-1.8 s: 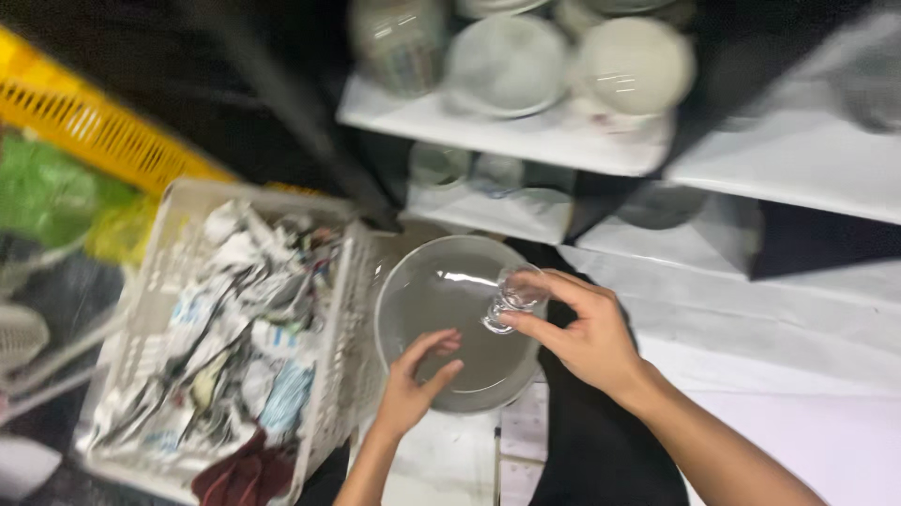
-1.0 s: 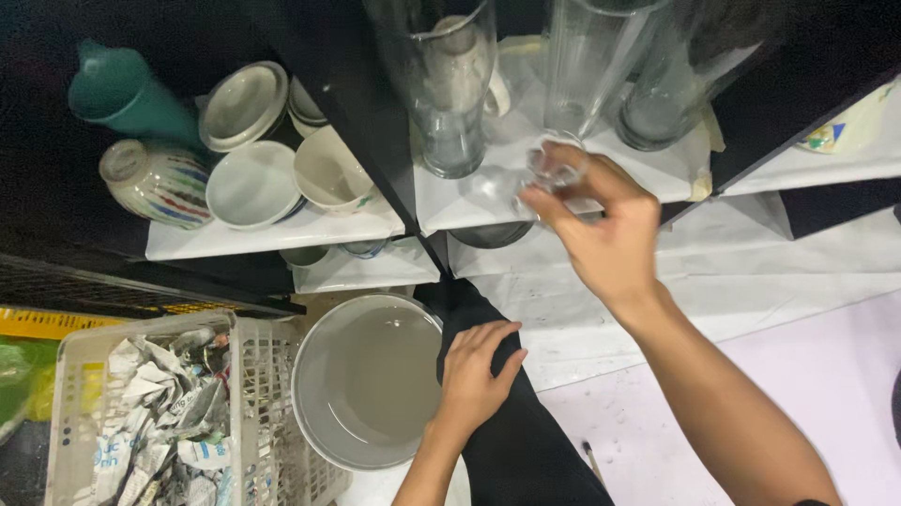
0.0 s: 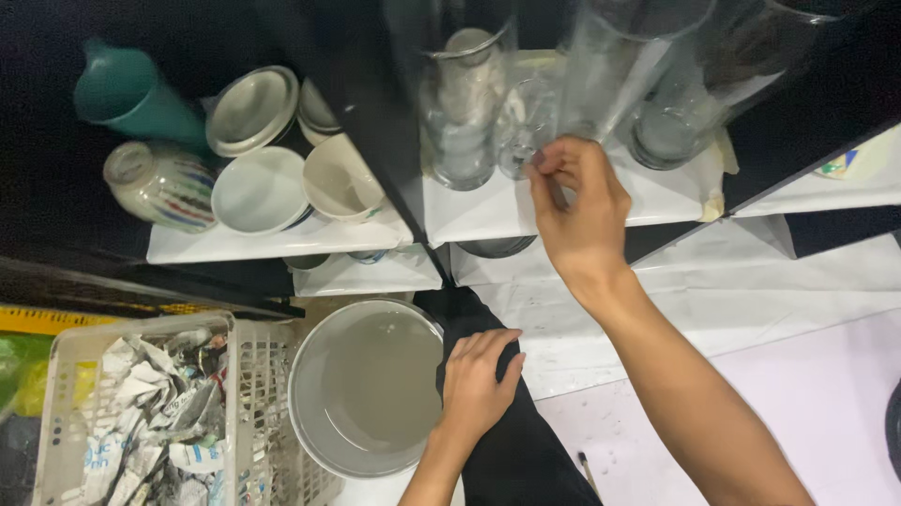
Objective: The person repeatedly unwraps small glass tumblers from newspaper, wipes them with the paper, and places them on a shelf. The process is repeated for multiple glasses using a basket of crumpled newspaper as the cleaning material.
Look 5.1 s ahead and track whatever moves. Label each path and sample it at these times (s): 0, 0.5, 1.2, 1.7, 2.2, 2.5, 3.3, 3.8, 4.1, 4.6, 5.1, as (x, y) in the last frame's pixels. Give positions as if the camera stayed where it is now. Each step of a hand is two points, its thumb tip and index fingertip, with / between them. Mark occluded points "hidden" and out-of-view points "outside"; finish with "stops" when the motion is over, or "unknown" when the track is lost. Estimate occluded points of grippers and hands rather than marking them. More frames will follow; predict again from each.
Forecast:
newspaper sheet with light blue panel: outside outside outside (236, 449) (250, 442) (224, 448) (130, 463) (229, 452) (194, 463) (220, 444) (208, 454)
left hand: (521, 359)/(517, 335) (385, 402)/(379, 377) (161, 491)/(149, 473) (139, 504)/(128, 487) outside/(125, 493) outside/(127, 498) (149, 492)/(103, 457) (207, 448)/(216, 429) (208, 437)/(208, 429) (220, 441)/(241, 414) (222, 439)/(205, 424)
right hand: (531, 168)/(549, 151) (363, 304)/(362, 300) (206, 489)/(194, 476) (268, 480)/(259, 473) (253, 488)/(216, 495) (251, 497)/(204, 500) (210, 453)/(181, 421) (289, 434)/(299, 434) (266, 503)/(247, 418) (235, 454)/(221, 432) (229, 438)/(213, 407)

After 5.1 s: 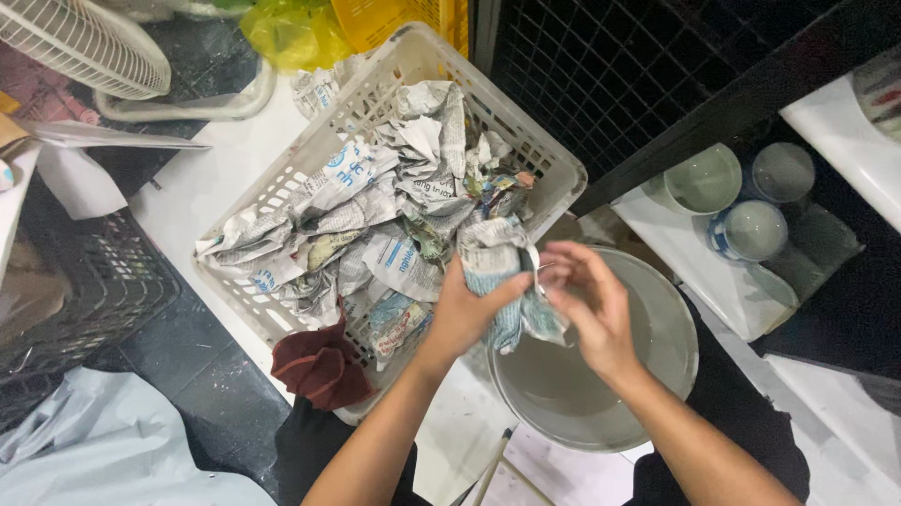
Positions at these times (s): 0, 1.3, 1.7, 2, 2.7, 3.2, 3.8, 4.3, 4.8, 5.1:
newspaper sheet with light blue panel: (504, 280) (535, 300) (543, 324) (542, 335) (553, 335) (542, 326) (534, 325) (533, 328) (539, 331) (539, 322)
left hand: (521, 279)/(502, 243) (543, 309)/(526, 259) (534, 346)/(534, 292) (527, 364)/(537, 304) (531, 362)/(548, 312) (535, 359)/(541, 296) (531, 355)/(536, 296) (534, 350)/(538, 296) stops
right hand: (550, 294)/(550, 248) (563, 268)/(563, 235) (574, 313)/(563, 288) (575, 332)/(558, 315) (565, 274)/(554, 272) (568, 328)/(564, 313) (548, 325)/(560, 308) (554, 326)/(561, 304) (563, 313)/(593, 293) (585, 291)/(610, 263)

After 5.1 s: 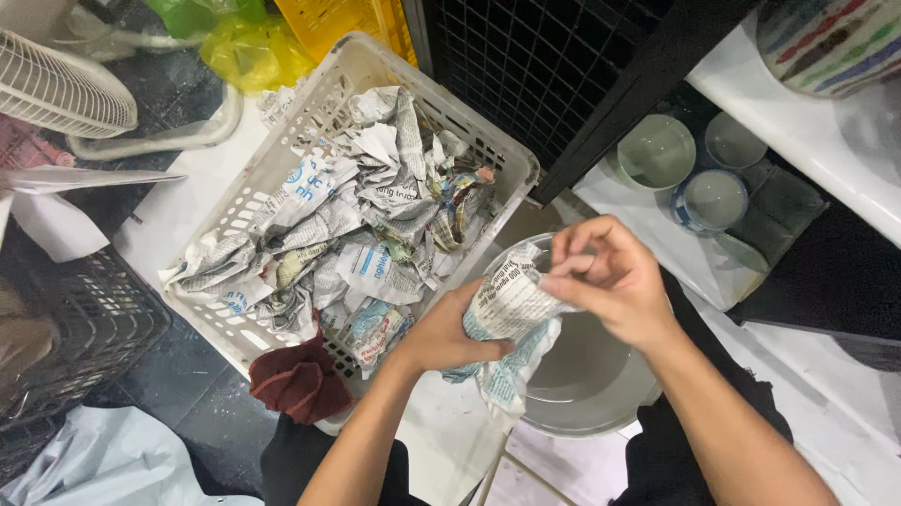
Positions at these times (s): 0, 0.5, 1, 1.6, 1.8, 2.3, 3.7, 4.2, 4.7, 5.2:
clear flared glass tumbler: hidden hidden hidden hidden hidden hidden (470, 276) (478, 262) (495, 267) (536, 271)
newspaper sheet with light blue panel: (510, 319) (514, 318) (516, 313) (510, 315) (495, 273) (491, 259) (501, 264) (489, 243) (460, 252) (470, 248)
left hand: (507, 351)/(516, 294) (508, 351)/(513, 289) (511, 344)/(512, 288) (485, 324)/(493, 276) (486, 290)/(465, 252) (506, 292)/(471, 258) (449, 262)/(467, 275) (450, 267)/(470, 263) (435, 267)/(486, 261) (464, 271)/(491, 260)
right hand: (550, 284)/(571, 254) (569, 253)/(557, 244) (559, 267)/(562, 223) (542, 261)/(541, 223) (558, 261)/(585, 194) (531, 247)/(527, 255) (569, 228)/(552, 224) (492, 303)/(494, 270) (479, 307)/(502, 255) (513, 298)/(562, 248)

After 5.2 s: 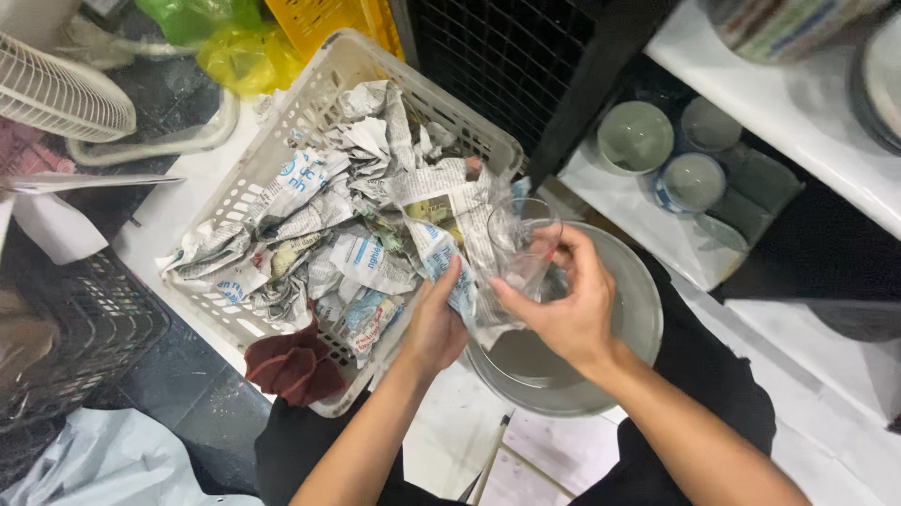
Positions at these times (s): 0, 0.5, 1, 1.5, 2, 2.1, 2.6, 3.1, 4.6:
clear flared glass tumbler: (518, 256) (810, 372) outside outside outside outside outside outside hidden
newspaper sheet with light blue panel: (458, 239) (646, 353) (890, 471) outside outside outside outside outside (491, 285)
left hand: (452, 261)/(479, 250) (643, 386)/(650, 335) outside/(885, 430) outside outside outside outside outside (407, 303)/(467, 272)
right hand: (498, 283)/(542, 233) (721, 399)/(853, 356) outside outside outside outside outside outside (512, 396)/(504, 331)

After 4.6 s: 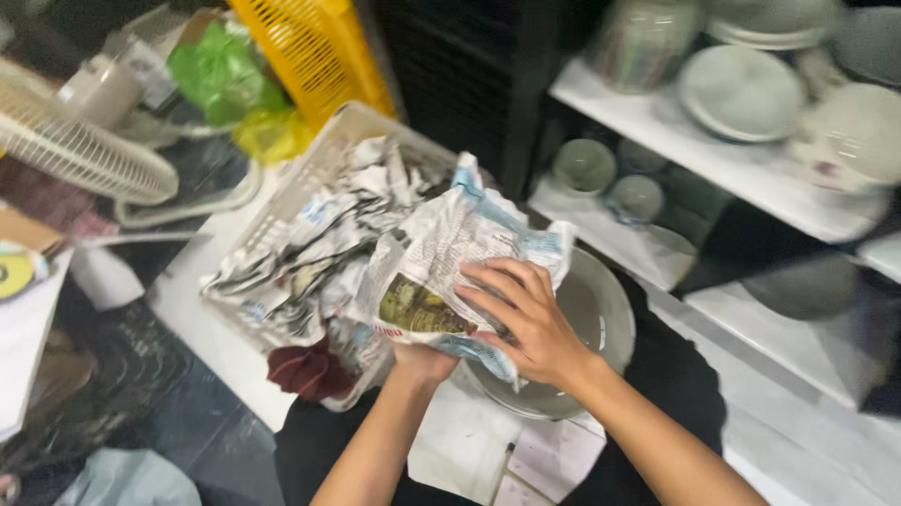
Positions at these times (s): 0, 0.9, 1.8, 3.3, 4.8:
newspaper sheet with light blue panel: (458, 267) (448, 258) (454, 257) (473, 300) (481, 316)
left hand: (396, 291)/(443, 266) (403, 274)/(416, 247) (428, 281)/(434, 259) (442, 307)/(450, 296) (474, 326)/(477, 294)
right hand: (471, 342)/(461, 288) (483, 297)/(484, 274) (504, 268)/(497, 254) (512, 295)/(502, 281) (491, 313)/(480, 292)

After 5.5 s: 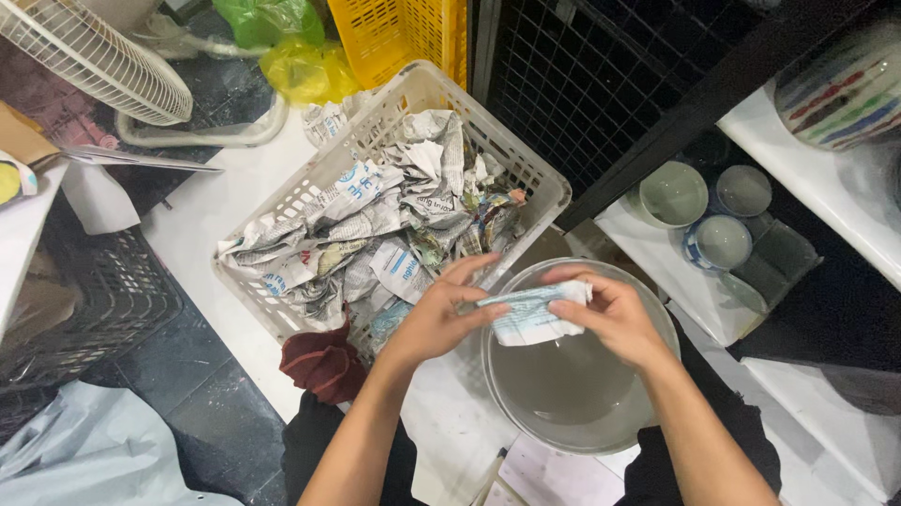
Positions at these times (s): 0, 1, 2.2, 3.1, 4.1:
small newspaper bundle with red print: (387, 325) (387, 325) (365, 347) (518, 288) (504, 262)
left hand: (503, 315)/(505, 306) (398, 275)/(390, 263) (393, 266)/(393, 257) (521, 298)/(524, 278) (492, 268)/(496, 249)
right hand: (555, 310)/(551, 292) (521, 250)/(505, 249) (408, 345)/(410, 314) (547, 285)/(536, 277) (513, 310)/(515, 283)

